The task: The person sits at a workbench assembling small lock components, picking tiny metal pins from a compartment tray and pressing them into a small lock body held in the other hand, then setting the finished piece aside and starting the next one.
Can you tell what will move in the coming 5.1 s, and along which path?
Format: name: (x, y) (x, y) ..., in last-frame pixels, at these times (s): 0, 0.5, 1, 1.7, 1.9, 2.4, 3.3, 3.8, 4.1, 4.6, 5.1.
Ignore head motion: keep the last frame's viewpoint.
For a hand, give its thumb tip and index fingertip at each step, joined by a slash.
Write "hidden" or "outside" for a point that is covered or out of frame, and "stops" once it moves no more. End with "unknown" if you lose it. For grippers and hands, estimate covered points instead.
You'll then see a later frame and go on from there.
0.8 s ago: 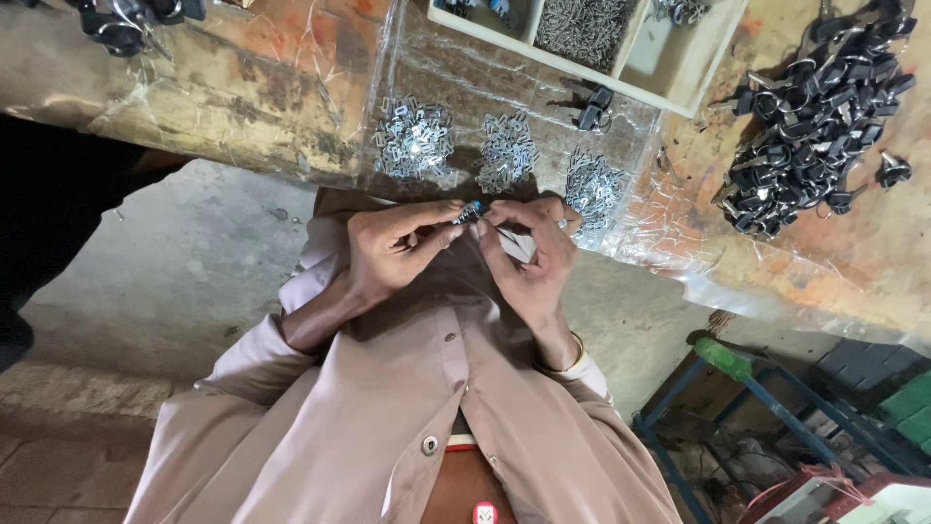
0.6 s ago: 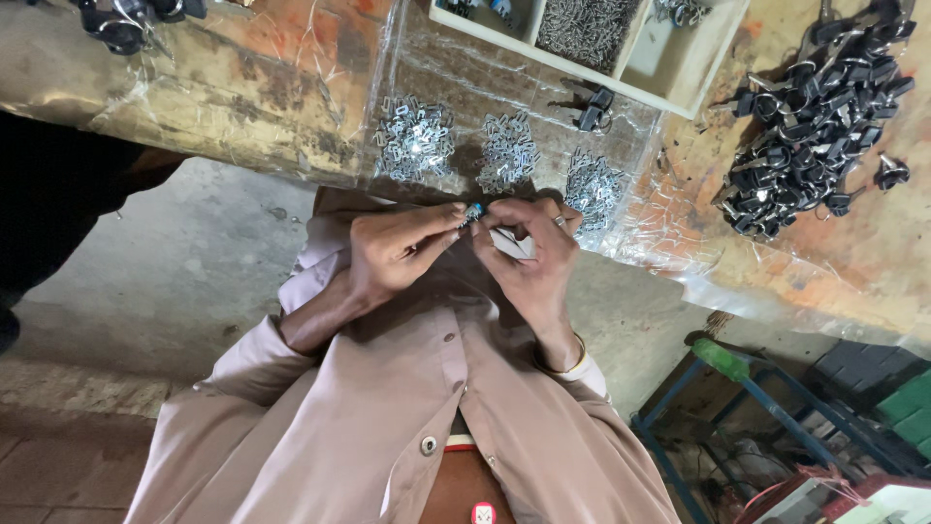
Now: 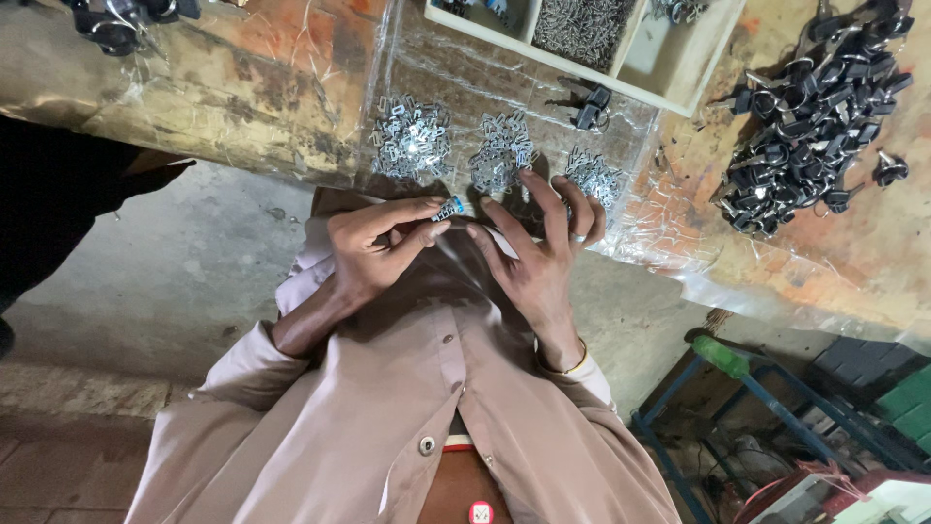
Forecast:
small metal lock cylinder with blue end: (449, 208) (454, 210) (453, 208) (425, 201) (420, 199) (449, 208) (476, 217) stops
left hand: (439, 226)/(432, 205) (443, 226)/(438, 204) (442, 225)/(439, 203) (415, 217)/(407, 194) (411, 217)/(403, 197) (437, 225)/(434, 202) (462, 231)/(459, 213) stops
right hand: (471, 233)/(490, 211) (494, 230)/(495, 213) (471, 225)/(465, 208) (456, 211)/(461, 184) (446, 219)/(463, 181) (470, 231)/(473, 219) (531, 208)/(547, 184) (525, 228)/(574, 190) (522, 244)/(548, 223) (517, 239)/(523, 235) (489, 236)/(488, 221)

